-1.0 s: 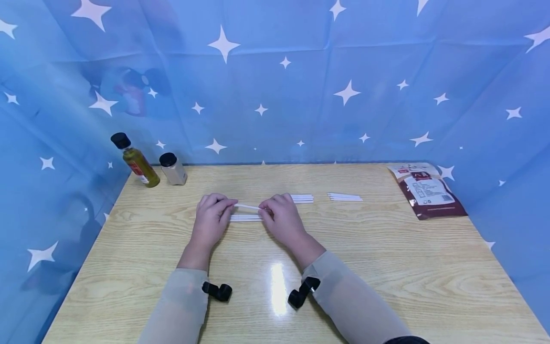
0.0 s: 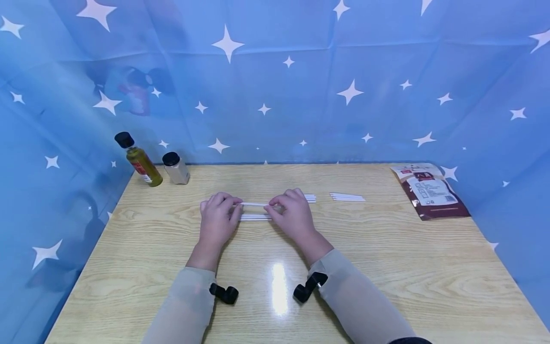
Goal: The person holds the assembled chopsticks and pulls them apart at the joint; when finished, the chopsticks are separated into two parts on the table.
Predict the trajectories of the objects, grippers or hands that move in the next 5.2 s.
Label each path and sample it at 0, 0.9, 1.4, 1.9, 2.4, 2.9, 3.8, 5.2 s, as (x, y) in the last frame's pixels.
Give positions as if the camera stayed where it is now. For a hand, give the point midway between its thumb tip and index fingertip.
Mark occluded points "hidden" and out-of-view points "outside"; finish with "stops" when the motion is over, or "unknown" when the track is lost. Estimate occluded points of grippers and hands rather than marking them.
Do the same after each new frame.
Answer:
white chopstick handle half: (237, 204) (243, 206) (258, 208) (273, 209) (289, 212) (304, 214) (305, 217) (302, 213)
white chopstick tip half: (264, 204) (270, 207) (286, 209) (304, 211) (321, 215) (335, 217) (333, 220) (339, 211)
left hand: (248, 203) (253, 206) (266, 209) (283, 210) (301, 213) (317, 215) (319, 219) (315, 213)
right hand: (274, 206) (280, 208) (290, 211) (306, 213) (323, 217) (335, 218) (331, 220) (341, 212)

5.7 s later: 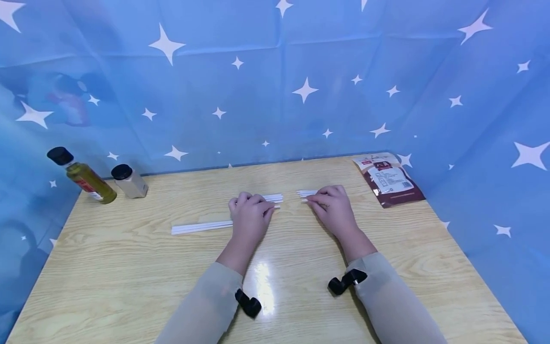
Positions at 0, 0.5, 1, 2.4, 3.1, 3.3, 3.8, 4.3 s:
left hand: (281, 206) (281, 203) (282, 203) (275, 202) (219, 213) (193, 222) (185, 227) (189, 225)
right hand: (315, 200) (314, 198) (313, 197) (292, 199) (286, 199) (286, 200) (285, 200) (261, 207)

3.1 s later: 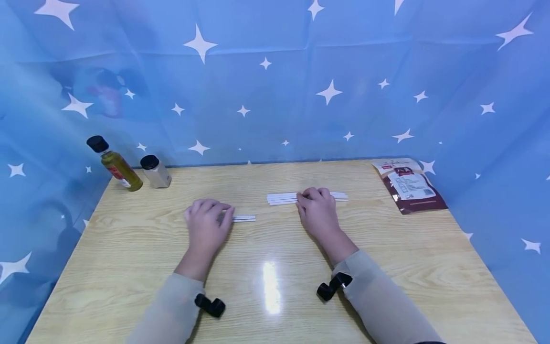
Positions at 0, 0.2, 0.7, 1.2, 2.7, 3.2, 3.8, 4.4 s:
left hand: (238, 208) (213, 215) (205, 219) (209, 217) (210, 217) (213, 217) (213, 218) (221, 219)
right hand: (304, 199) (303, 199) (302, 199) (278, 204) (243, 218) stops

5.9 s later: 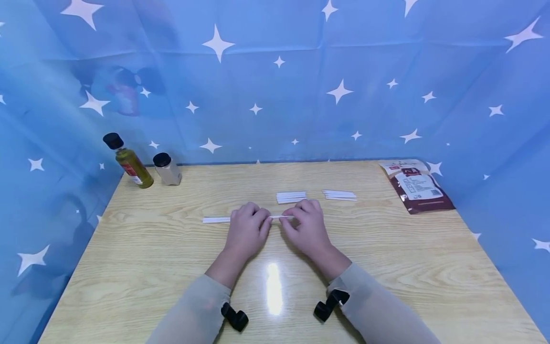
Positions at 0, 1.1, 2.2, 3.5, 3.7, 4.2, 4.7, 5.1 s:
white chopstick handle half: (262, 217) (289, 223) stops
white chopstick tip half: (289, 217) (314, 224) (313, 225) (315, 226) (315, 226) (315, 227) (326, 221) (322, 222)
left hand: (277, 218) (306, 225) (304, 226) (304, 226) (305, 227) (305, 228) (299, 224) (302, 224)
right hand: (290, 218) (312, 225) (311, 226) (312, 226) (313, 227) (313, 227) (320, 221) (319, 222)

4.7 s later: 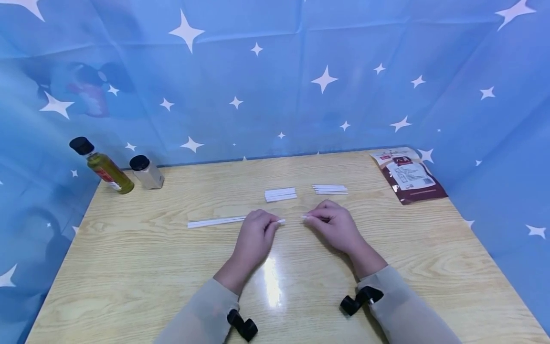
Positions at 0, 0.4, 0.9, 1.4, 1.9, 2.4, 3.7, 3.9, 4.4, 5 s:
white chopstick handle half: (274, 222) (278, 222) (282, 220) (285, 206) (284, 200) (284, 198) (285, 199) (285, 199) (286, 201) (281, 201)
white chopstick tip half: (316, 218) (312, 220) (320, 205) (329, 196) stops
left hand: (288, 223) (291, 223) (292, 219) (294, 206) (295, 200) (293, 194) (291, 191) (291, 191) (291, 200) (284, 209)
right hand: (310, 219) (309, 219) (318, 204) (329, 195) (328, 194) (329, 187) (327, 191) (328, 190) (330, 190) (315, 200)

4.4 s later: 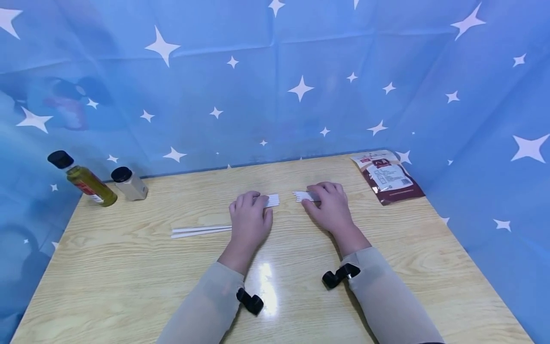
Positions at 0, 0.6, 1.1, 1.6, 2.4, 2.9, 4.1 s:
left hand: (275, 204) (267, 213) (248, 219) (227, 222) (210, 227) (210, 229) (210, 224)
right hand: (312, 193) (297, 203) (275, 214) (250, 220) (230, 226) (233, 227) (236, 221)

